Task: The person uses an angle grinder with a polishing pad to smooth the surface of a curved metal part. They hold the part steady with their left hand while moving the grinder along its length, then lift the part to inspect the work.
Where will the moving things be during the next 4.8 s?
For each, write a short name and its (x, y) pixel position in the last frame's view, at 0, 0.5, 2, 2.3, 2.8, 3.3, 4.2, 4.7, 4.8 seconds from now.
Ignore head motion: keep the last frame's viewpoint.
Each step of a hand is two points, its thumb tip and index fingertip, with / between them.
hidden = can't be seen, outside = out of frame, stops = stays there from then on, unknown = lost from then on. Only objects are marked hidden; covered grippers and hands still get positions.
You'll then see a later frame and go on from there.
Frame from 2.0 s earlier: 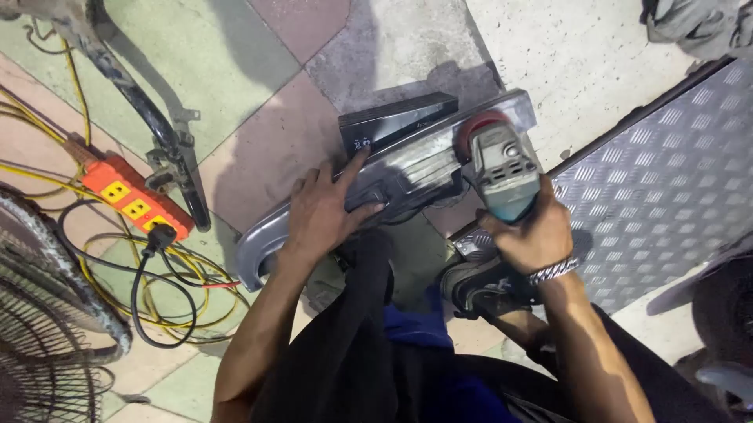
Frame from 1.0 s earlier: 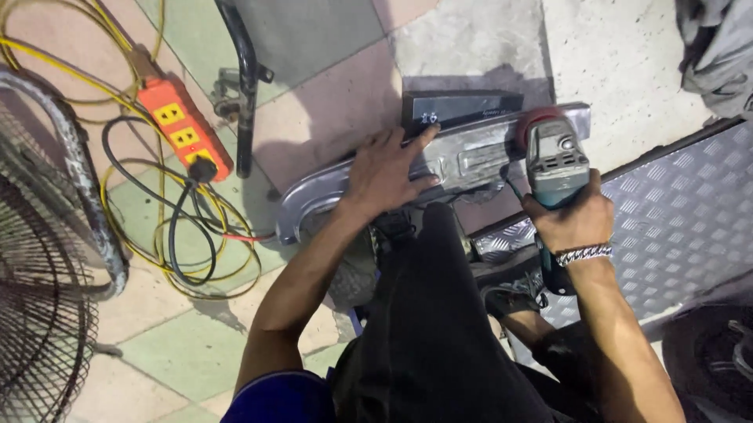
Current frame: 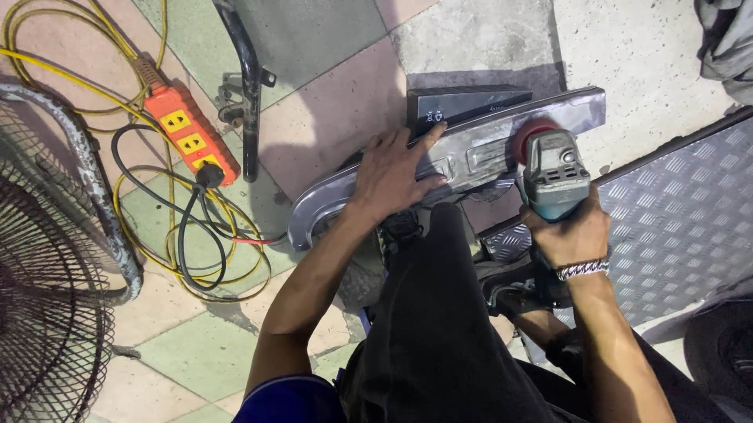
teal angle grinder with red pad: (555, 188) (563, 169) (560, 162) (559, 163) (558, 161) (552, 164) (545, 165) (562, 176) (560, 179)
right hand: (520, 206)/(565, 188) (533, 192)/(574, 168) (529, 188)/(574, 162) (530, 187)/(573, 163) (530, 186)/(572, 159) (527, 188)/(569, 161) (509, 185)/(561, 159) (525, 192)/(573, 173) (522, 193)/(569, 176)

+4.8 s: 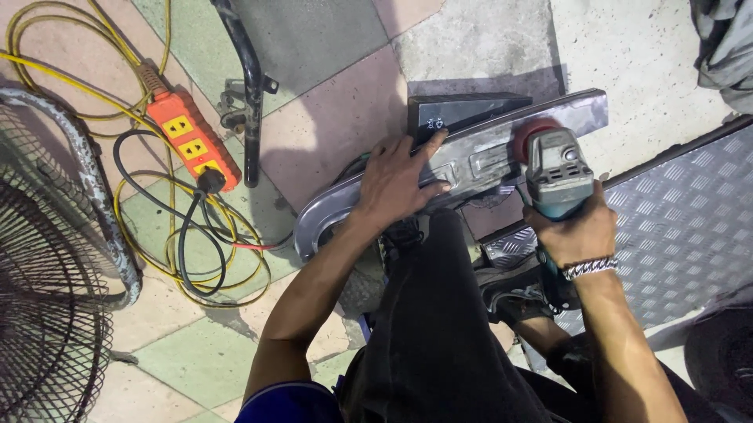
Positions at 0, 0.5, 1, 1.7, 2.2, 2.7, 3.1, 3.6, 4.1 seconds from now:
teal angle grinder with red pad: (559, 188) (552, 192) (555, 185) (551, 182) (551, 182) (548, 183) (546, 184) stops
right hand: (522, 202)/(568, 185) (517, 207)/(560, 187) (517, 204)/(564, 183) (514, 199)/(561, 177) (513, 195)/(562, 176) (512, 200)/(560, 180) (509, 200)/(557, 181) (507, 205)/(556, 182) (503, 204)/(553, 181)

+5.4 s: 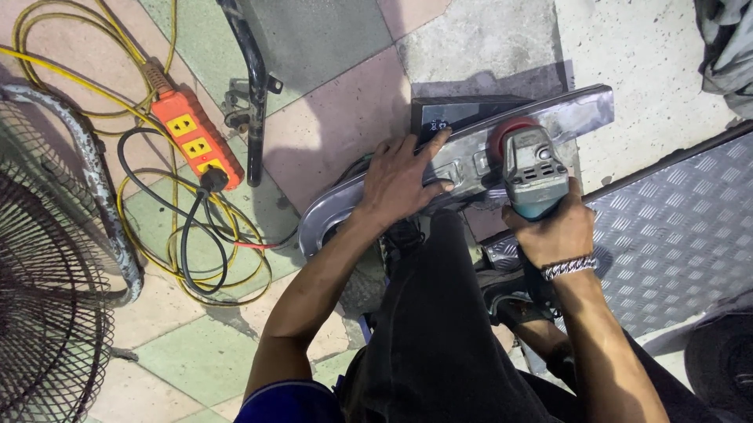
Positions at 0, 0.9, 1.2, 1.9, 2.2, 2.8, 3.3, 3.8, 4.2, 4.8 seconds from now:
teal angle grinder with red pad: (537, 187) (534, 189) (534, 189) (530, 190) (527, 191) (527, 198) (592, 189) (575, 222) (578, 220) (558, 208)
curved grey metal chain guard: (448, 165) (449, 166) (449, 165) (449, 164) (448, 165) (449, 165) (442, 172) (427, 181) (418, 183) (416, 184)
left hand: (445, 184)/(445, 130) (445, 185)/(446, 131) (447, 185)/(446, 131) (444, 186)/(442, 132) (445, 186)/(441, 132) (445, 186)/(443, 131) (443, 194)/(440, 137) (444, 183)/(412, 148) (462, 175)/(431, 149) (458, 176)/(444, 148)
right hand: (500, 205)/(547, 184) (499, 209)/(550, 185) (500, 209)/(547, 184) (495, 210)/(542, 188) (493, 211)/(539, 188) (496, 217)/(541, 194) (554, 210)/(597, 180) (544, 239)/(588, 210) (549, 235)/(597, 206) (527, 232)/(573, 213)

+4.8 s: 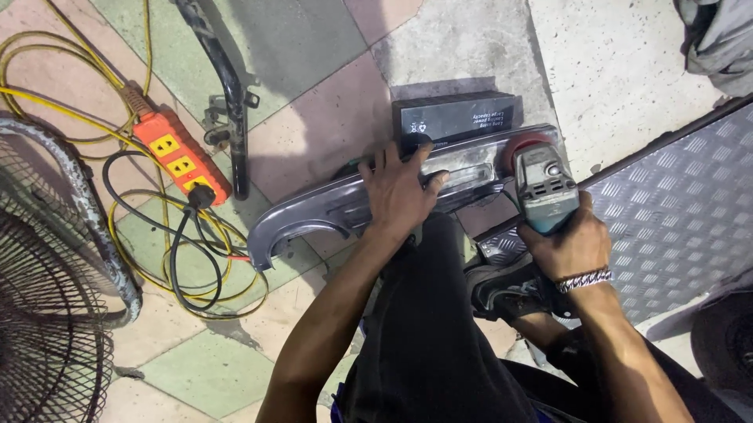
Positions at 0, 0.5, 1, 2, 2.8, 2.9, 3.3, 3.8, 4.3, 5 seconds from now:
teal angle grinder with red pad: (547, 201) (544, 204) (542, 200) (537, 220) (526, 221) (525, 221) (537, 215) (530, 221) (540, 207) (553, 194)
curved grey metal chain guard: (402, 186) (402, 187) (403, 187) (408, 187) (414, 187) (413, 187) (415, 188) stops
left hand: (444, 175)/(428, 147) (450, 191)/(435, 146) (438, 210)/(435, 147) (435, 211)/(439, 146) (441, 211)/(440, 146) (440, 210)/(440, 145) (441, 211)/(441, 146) (445, 208)/(442, 146) stops
right hand: (517, 227)/(563, 205) (514, 229)/(560, 208) (512, 225)/(561, 202) (507, 247)/(551, 217) (496, 247)/(537, 222) (493, 246)/(533, 224) (502, 237)/(546, 214) (496, 243)/(536, 223) (504, 230)/(550, 210) (515, 212)/(564, 193)

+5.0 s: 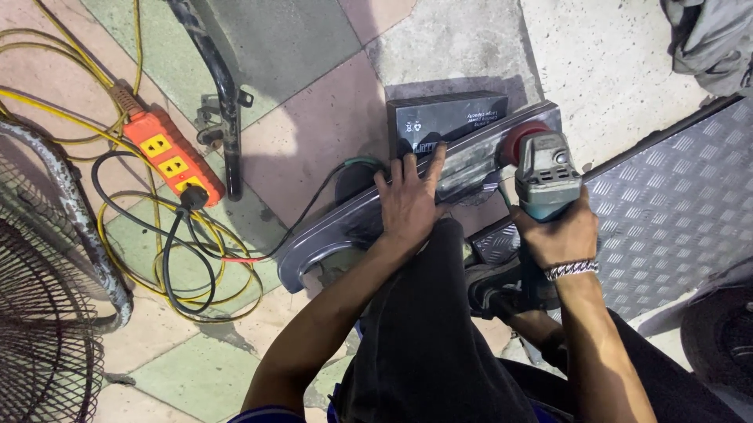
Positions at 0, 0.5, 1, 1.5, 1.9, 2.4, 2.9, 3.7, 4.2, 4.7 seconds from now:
teal angle grinder with red pad: (548, 190) (548, 187) (542, 190) (539, 191) (535, 189) (537, 188) (533, 199) (566, 210) (554, 210) (552, 209)
left hand: (444, 206)/(440, 147) (440, 206)/(440, 146) (442, 206)/(440, 145) (441, 207)/(438, 146) (441, 206)/(439, 144) (444, 205)/(439, 145) (444, 207)/(437, 144) (422, 203)/(447, 151) (428, 184)/(452, 147) (441, 206)/(450, 149)
right hand: (511, 209)/(559, 189) (513, 209)/(562, 189) (506, 211)/(558, 191) (504, 212)/(552, 192) (503, 209)/(551, 188) (503, 210)/(553, 186) (501, 219)/(548, 198) (529, 225)/(571, 206) (525, 230)/(571, 212) (521, 228)/(568, 208)

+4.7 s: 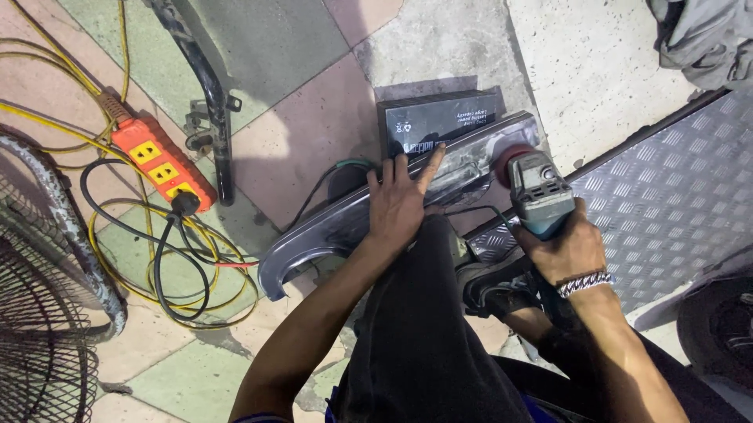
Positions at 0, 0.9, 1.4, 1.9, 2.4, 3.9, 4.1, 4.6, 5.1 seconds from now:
teal angle grinder with red pad: (542, 207) (544, 203) (544, 200) (544, 197) (547, 196) (549, 186) stops
right hand: (512, 227)/(559, 206) (512, 224)/(559, 202) (514, 223)/(563, 198) (512, 217)/(561, 194) (514, 216)/(565, 190) (516, 208)/(562, 184) (517, 205)/(564, 182) (512, 208)/(560, 179) (515, 205)/(569, 174)

